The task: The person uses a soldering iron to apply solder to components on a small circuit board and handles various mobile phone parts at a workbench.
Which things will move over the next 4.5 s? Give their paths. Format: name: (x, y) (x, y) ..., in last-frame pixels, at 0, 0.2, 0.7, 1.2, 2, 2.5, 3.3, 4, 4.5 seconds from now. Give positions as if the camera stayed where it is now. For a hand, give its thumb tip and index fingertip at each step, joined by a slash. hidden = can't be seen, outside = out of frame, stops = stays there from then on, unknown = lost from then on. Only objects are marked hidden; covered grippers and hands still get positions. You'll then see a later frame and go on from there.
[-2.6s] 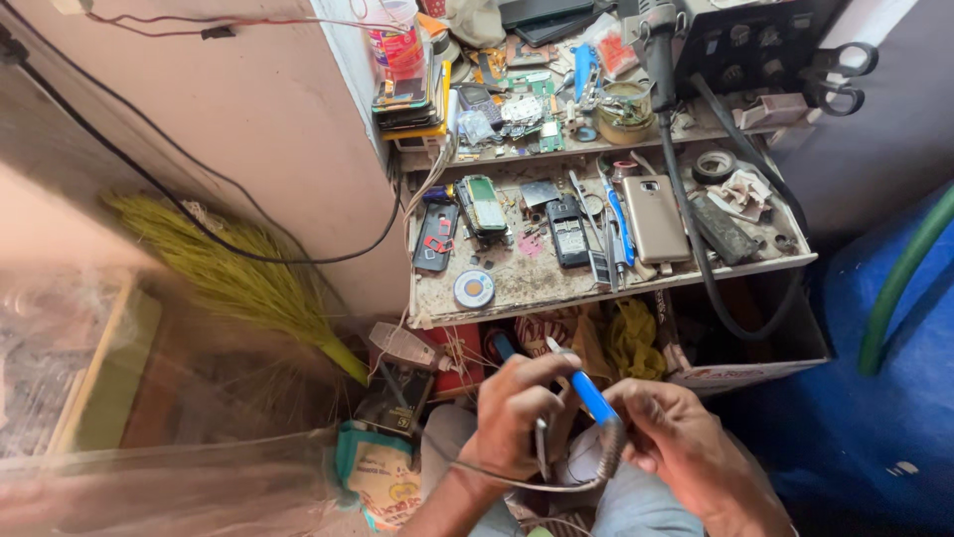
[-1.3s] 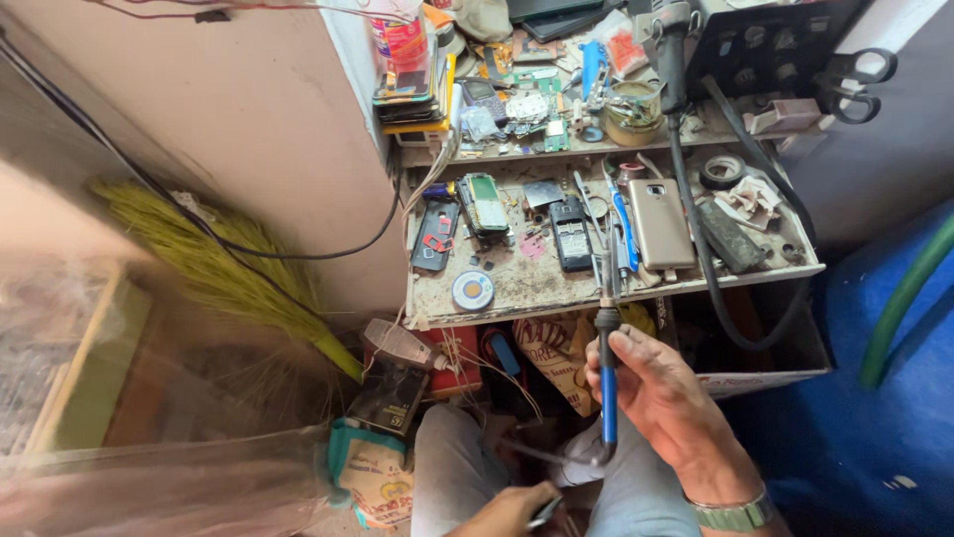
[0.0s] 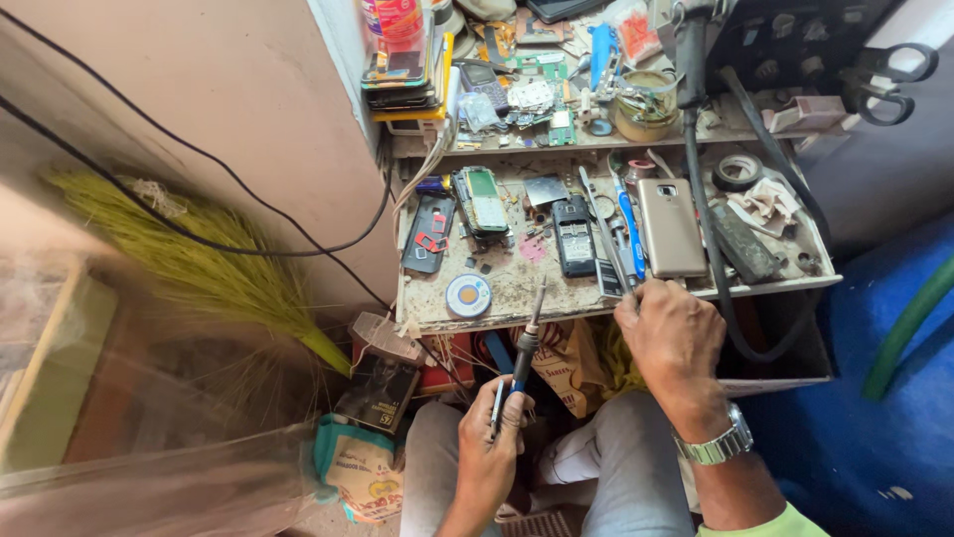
blue-handled soldering iron: (523, 365) (521, 371) (524, 381) (523, 391) stops
black Samsung phone battery: (496, 409) (494, 411) (500, 421) (494, 422) (488, 425) (507, 435) (517, 432) (501, 426) (488, 423)
metal tweezers: (614, 261) (612, 263) (718, 244) (563, 312) (548, 312) (563, 312) (586, 301) (565, 308) (561, 307)
left hand: (520, 395)/(520, 382) (520, 403)/(519, 389) (524, 407)/(524, 400) (516, 414)/(519, 412) (509, 418)/(526, 418) (525, 419)/(509, 407) (515, 437)/(500, 399) (526, 415)/(510, 409) (516, 416)/(516, 410)
right hand: (624, 297)/(642, 303) (634, 296)/(647, 300) (712, 247)/(722, 252) (574, 321)/(567, 305) (558, 319)/(549, 305) (578, 319)/(569, 304) (599, 315)/(594, 300) (580, 322)/(570, 304) (573, 317)/(564, 298)

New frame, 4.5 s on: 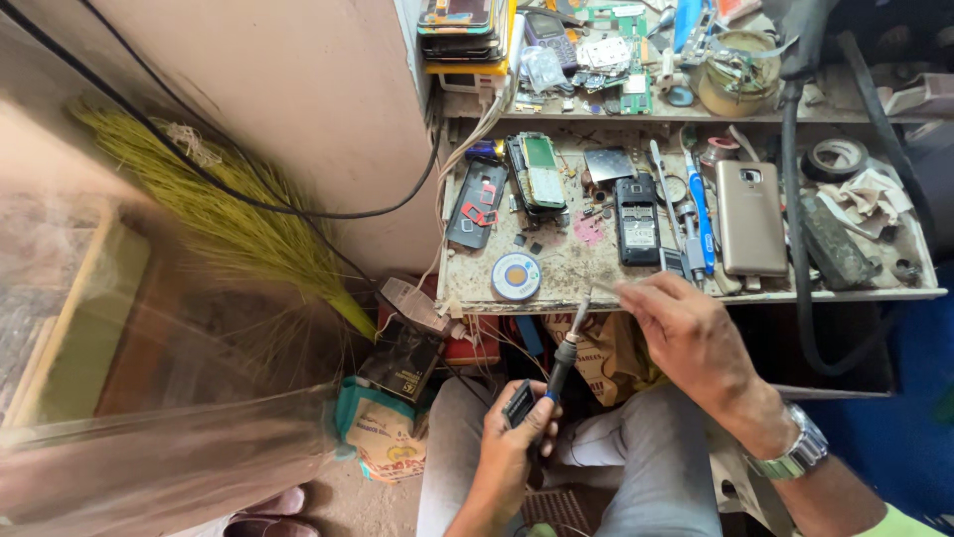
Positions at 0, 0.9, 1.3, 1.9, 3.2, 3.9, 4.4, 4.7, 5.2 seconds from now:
blue-handled soldering iron: (558, 379) (556, 387) (543, 372) (690, 346) (614, 334) (602, 332) (600, 333) (613, 333) (624, 325)
black Samsung phone battery: (517, 404) (509, 416) (498, 414) (547, 390) (509, 264) stops
metal tweezers: (617, 294) (705, 230) (704, 238) stops
left hand: (548, 401)/(547, 394) (543, 415)/(544, 408) (541, 406)/(529, 396) (568, 366)/(555, 359) (512, 263)/(507, 219) stops
right hand: (629, 306)/(621, 284) (705, 251)/(711, 217) (681, 268)/(693, 243) (638, 367)/(673, 353) (594, 308)/(602, 290) (582, 308)/(588, 288) (578, 309)/(585, 288) (593, 306)/(603, 287) (601, 303)/(611, 285)

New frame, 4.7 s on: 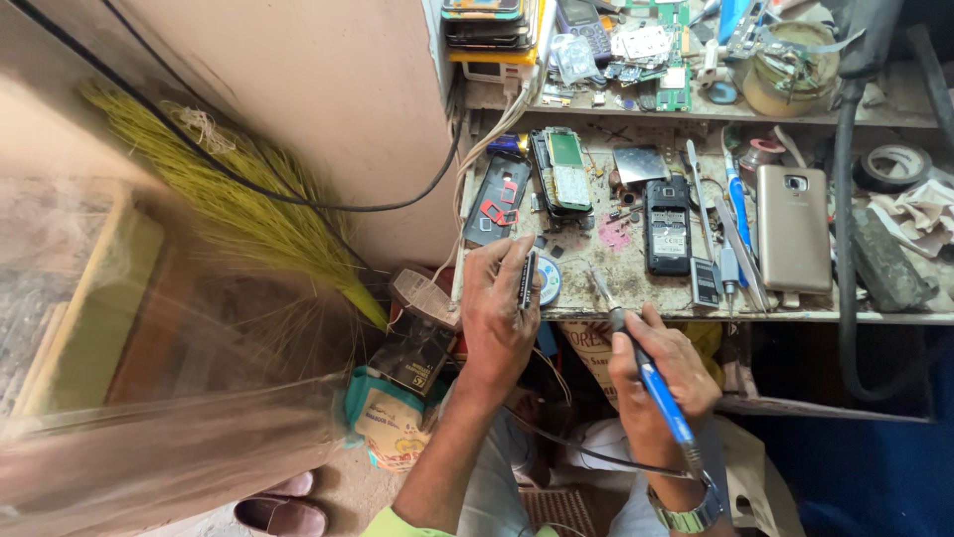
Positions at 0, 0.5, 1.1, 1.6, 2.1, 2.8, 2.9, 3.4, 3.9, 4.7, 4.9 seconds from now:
blue-handled soldering iron: (641, 362) (654, 354) (646, 357) (709, 350) (693, 346) (671, 346) stops
left hand: (532, 275)/(526, 232) (530, 277)/(522, 232) (532, 278)/(524, 233) (533, 279)/(526, 232) (524, 296)/(524, 229) (521, 285)/(527, 230) stops
right hand: (620, 331)/(633, 312) (630, 328)/(641, 309) (622, 332)/(632, 311) (695, 324)/(677, 308) (678, 328)/(656, 310) (657, 331)/(637, 316) stops

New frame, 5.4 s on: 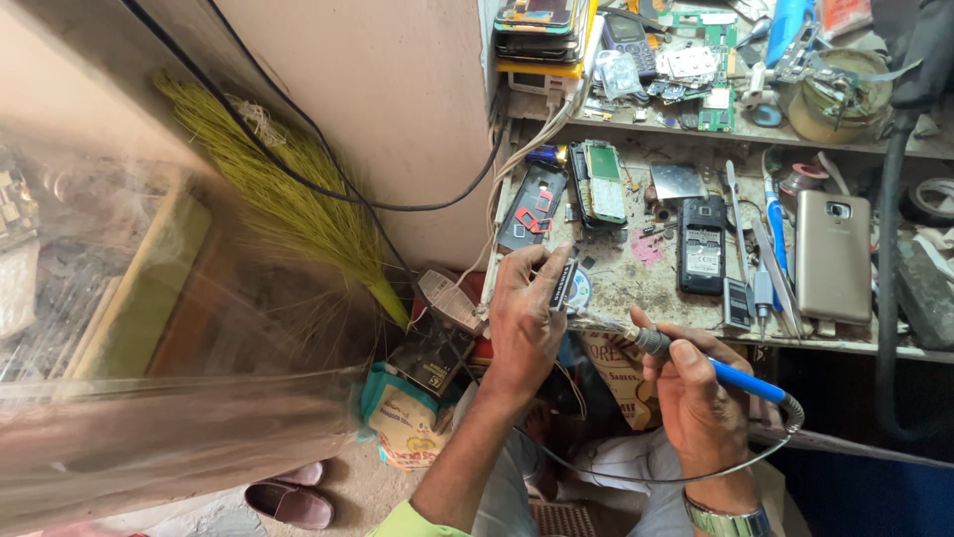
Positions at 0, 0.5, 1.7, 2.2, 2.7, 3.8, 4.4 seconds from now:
blue-handled soldering iron: (696, 362) (696, 363) (718, 365) (721, 362) (679, 357) (685, 348) (672, 349)
black Samsung phone battery: (563, 283) (563, 284) (552, 291) (576, 305) (577, 322) (537, 279) (533, 280)
left hand: (550, 299)/(564, 242) (547, 300)/(563, 243) (556, 274)/(552, 243) (617, 320)/(577, 262) (605, 331)/(572, 287) (527, 288)/(528, 270) (529, 283)/(524, 272)
right hand: (683, 346)/(663, 327) (681, 346)/(663, 328) (707, 348)/(683, 328) (665, 351)/(693, 321) (628, 339)/(650, 330) (686, 337)/(659, 308) (671, 335)/(647, 312)

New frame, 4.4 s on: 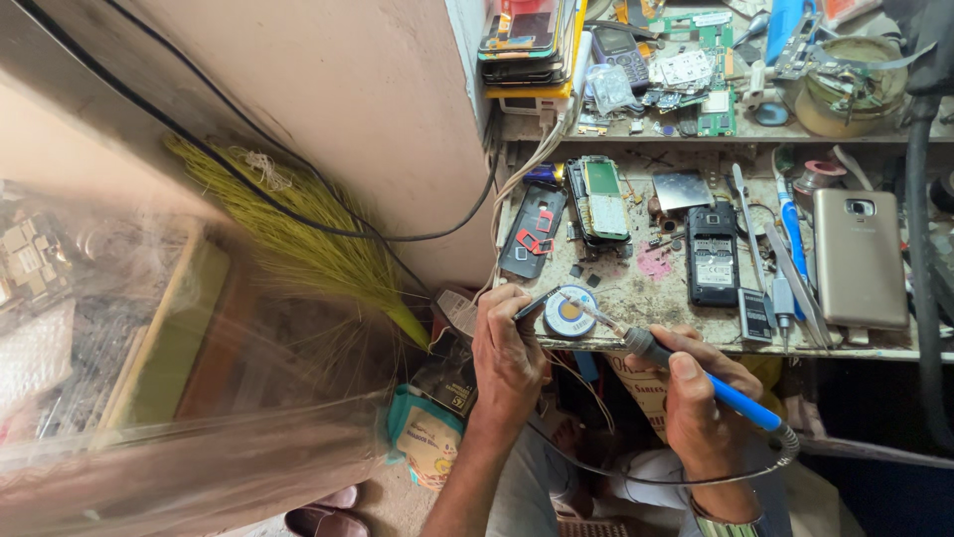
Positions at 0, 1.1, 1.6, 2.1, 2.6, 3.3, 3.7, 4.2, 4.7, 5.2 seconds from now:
blue-handled soldering iron: (684, 370) (717, 420) (722, 418) (710, 421) (788, 399) (752, 424) (672, 388) (668, 392) (666, 391) (720, 401)
right hand: (682, 356)/(657, 331) (694, 408)/(714, 381) (699, 401)/(716, 374) (689, 400)/(703, 377) (790, 371)/(763, 348) (728, 394)/(744, 372) (649, 364)/(652, 348) (640, 364)/(646, 345) (641, 363)/(647, 344) (696, 373)/(700, 355)

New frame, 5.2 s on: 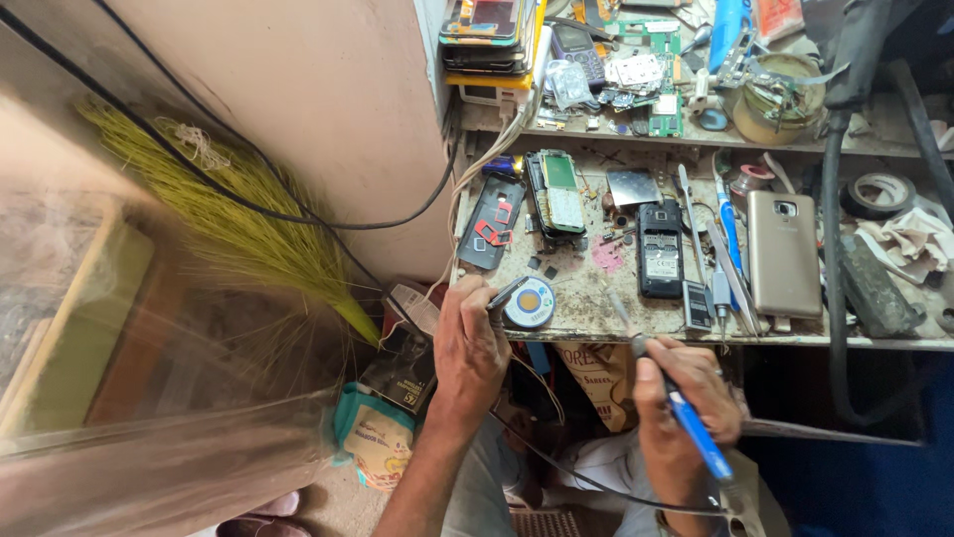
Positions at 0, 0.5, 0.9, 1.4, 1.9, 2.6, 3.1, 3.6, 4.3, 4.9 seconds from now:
blue-handled soldering iron: (668, 386) (720, 401) (728, 389) (674, 371) (644, 360) (638, 360) stops
right hand: (645, 360)/(649, 343) (711, 383)/(705, 355) (738, 366)/(706, 343) (671, 349)/(649, 330) (635, 348)/(622, 323) (629, 346)/(615, 323) stops

